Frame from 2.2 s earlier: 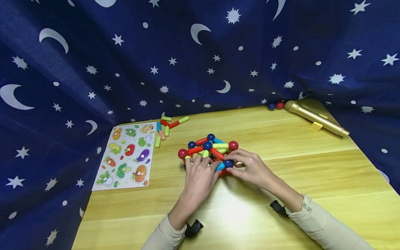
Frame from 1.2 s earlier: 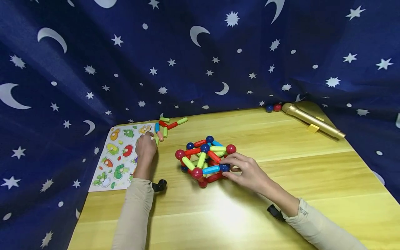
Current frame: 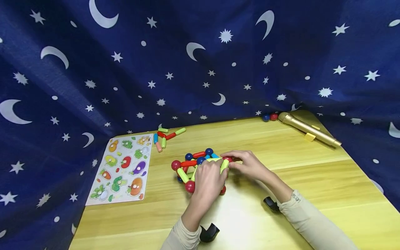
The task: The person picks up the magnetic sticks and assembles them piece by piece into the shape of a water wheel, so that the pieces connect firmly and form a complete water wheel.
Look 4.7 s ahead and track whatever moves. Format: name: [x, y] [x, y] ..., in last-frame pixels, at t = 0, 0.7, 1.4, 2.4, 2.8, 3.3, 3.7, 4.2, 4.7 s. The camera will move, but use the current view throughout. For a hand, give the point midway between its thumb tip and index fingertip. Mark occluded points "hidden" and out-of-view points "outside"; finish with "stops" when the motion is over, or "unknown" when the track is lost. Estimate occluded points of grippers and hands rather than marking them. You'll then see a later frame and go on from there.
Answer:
lime green magnetic stick: [224, 165] [225, 167] [223, 171] [220, 173] [220, 171] [221, 169] [220, 168] [221, 171] [220, 167]
left hand: [229, 168] [232, 171] [225, 166] [172, 158] [180, 156] [174, 155] [178, 158] [181, 157] [184, 156]
right hand: [229, 162] [228, 160] [228, 161] [227, 163] [228, 160] [234, 153] [228, 154] [227, 153] [222, 153]

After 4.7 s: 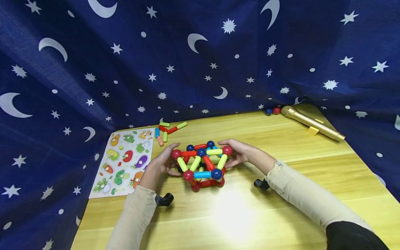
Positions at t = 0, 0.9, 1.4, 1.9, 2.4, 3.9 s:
lime green magnetic stick: [222, 162] [224, 166] [228, 179] [230, 187] [228, 188] [226, 188]
left hand: [186, 150] [189, 153] [189, 150] [193, 153] [192, 155] [165, 137]
right hand: [224, 148] [224, 152] [228, 150] [233, 156] [235, 158] [228, 155]

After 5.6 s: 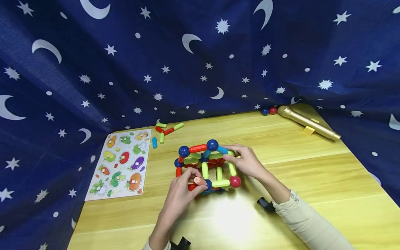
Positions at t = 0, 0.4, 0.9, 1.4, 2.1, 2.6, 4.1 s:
light blue magnetic stick: [154, 142] [154, 142] [154, 142] [149, 143] [216, 184] [213, 183] [209, 182]
left hand: [208, 184] [207, 185] [152, 137] [154, 141] [225, 185] [223, 184] [219, 186]
right hand: [226, 154] [227, 154] [227, 154] [227, 156] [227, 156] [227, 156] [252, 123]

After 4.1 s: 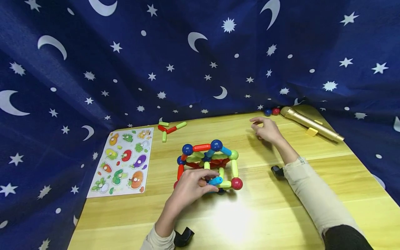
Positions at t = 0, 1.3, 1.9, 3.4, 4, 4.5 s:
dark blue magnetic ball: [267, 112] [236, 164] [225, 175] [229, 173] [228, 173] [225, 178]
left hand: [223, 185] [221, 185] [220, 184] [205, 184] stops
right hand: [256, 123] [241, 164] [228, 179] [252, 157] [234, 175] [229, 181]

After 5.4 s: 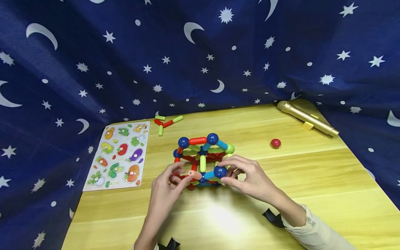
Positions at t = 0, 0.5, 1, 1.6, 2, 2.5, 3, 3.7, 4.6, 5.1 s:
light blue magnetic stick: [209, 175] [211, 175] [210, 176] [210, 175] [210, 175] [209, 175] hidden hidden [201, 188] hidden
dark blue magnetic ball: [220, 172] [221, 172] [221, 172] [221, 171] [221, 171] [221, 168] hidden hidden [191, 195] [190, 192]
red magnetic ball: [276, 143] [276, 143] [276, 143] [272, 160] [244, 156] [203, 158] [195, 162] [185, 170] [184, 169] [185, 165]
left hand: [193, 174] [201, 175] [219, 177] [219, 177] [219, 177] [217, 176] [199, 170] [201, 176] [199, 170] [190, 167]
right hand: [224, 175] [225, 175] [226, 175] [269, 159] [246, 159] [204, 162] [196, 166] [188, 174] unknown

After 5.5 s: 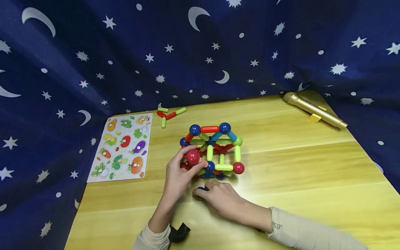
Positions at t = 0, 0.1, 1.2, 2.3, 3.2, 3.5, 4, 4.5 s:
dark blue magnetic ball: [202, 190] [201, 193] [224, 160] [229, 158] stops
lime green magnetic stick: [164, 122] [164, 122] [164, 122] [164, 122] [164, 122] [163, 121] [161, 121] [174, 149]
left hand: [204, 156] [204, 157] [203, 161] [199, 161] [167, 126] [165, 119] [163, 118] [178, 148]
right hand: [203, 197] [204, 194] [223, 160] [229, 159] [229, 161] stops

